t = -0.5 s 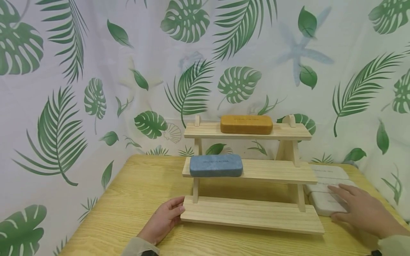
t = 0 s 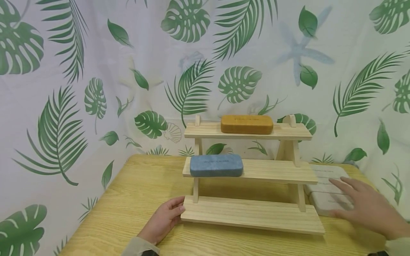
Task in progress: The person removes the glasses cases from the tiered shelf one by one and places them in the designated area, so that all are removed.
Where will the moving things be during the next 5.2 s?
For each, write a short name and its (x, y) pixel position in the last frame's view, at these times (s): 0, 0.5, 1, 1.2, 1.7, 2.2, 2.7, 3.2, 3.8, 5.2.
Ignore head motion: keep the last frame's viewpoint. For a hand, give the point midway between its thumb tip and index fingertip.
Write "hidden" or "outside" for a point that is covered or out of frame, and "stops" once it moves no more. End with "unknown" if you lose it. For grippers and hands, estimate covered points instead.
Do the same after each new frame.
right hand: (324, 189) (316, 182) (301, 178) (293, 175) (271, 171) (252, 167) (229, 164) (217, 163) stops

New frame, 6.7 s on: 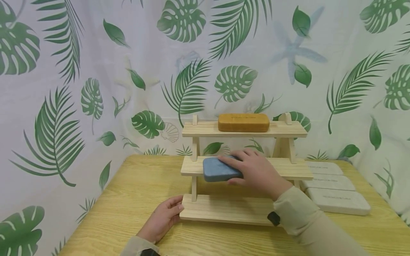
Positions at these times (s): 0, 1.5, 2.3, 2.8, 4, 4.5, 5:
blue glasses case: (229, 169) (273, 175) (306, 186) (326, 196) (345, 217) (341, 213) (337, 208)
white glasses case: (338, 201) (338, 201) (338, 201) (338, 201) (338, 201) (333, 193) (330, 187)
white glasses case: (329, 182) (329, 182) (329, 182) (329, 182) (329, 182) (327, 178) (323, 173)
white glasses case: (322, 168) (322, 168) (322, 168) (322, 168) (322, 168) (320, 165) (316, 161)
right hand: (227, 167) (267, 173) (298, 183) (316, 193) (332, 213) (331, 208) (329, 203)

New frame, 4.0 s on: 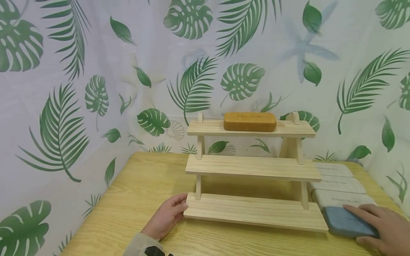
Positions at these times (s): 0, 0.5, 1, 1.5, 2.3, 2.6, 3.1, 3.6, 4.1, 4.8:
blue glasses case: (354, 221) (351, 217) (347, 211) (347, 210) (352, 212) stops
white glasses case: (346, 200) (343, 196) (339, 189) stops
white glasses case: (338, 185) (337, 181) (333, 175) (333, 175) (333, 175) (333, 175) hidden hidden hidden hidden
white glasses case: (331, 170) (330, 167) (325, 162) (325, 162) (325, 162) (325, 162) hidden hidden hidden hidden
right hand: (341, 216) (339, 211) (337, 206) (335, 202) (324, 186) (316, 179) (302, 168) (282, 152) (265, 139) (257, 128)

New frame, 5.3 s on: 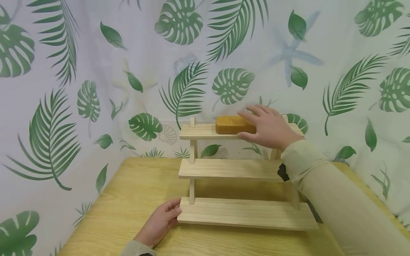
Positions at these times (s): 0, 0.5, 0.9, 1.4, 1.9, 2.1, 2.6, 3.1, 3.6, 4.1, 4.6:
orange glasses case: (241, 124) (241, 124) (240, 124) (241, 125) (241, 126) (242, 126) (244, 128) (246, 131) (251, 136) (263, 142) (284, 155)

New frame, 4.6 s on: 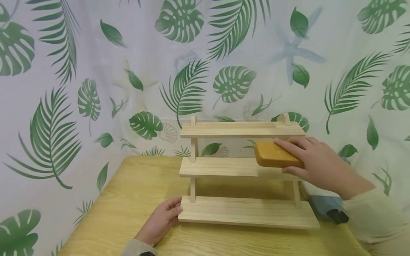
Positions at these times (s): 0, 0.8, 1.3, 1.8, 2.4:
orange glasses case: (285, 154) (338, 203) (353, 227) (351, 231) (351, 231)
right hand: (279, 155) (324, 197) (338, 217) (335, 219) (333, 216)

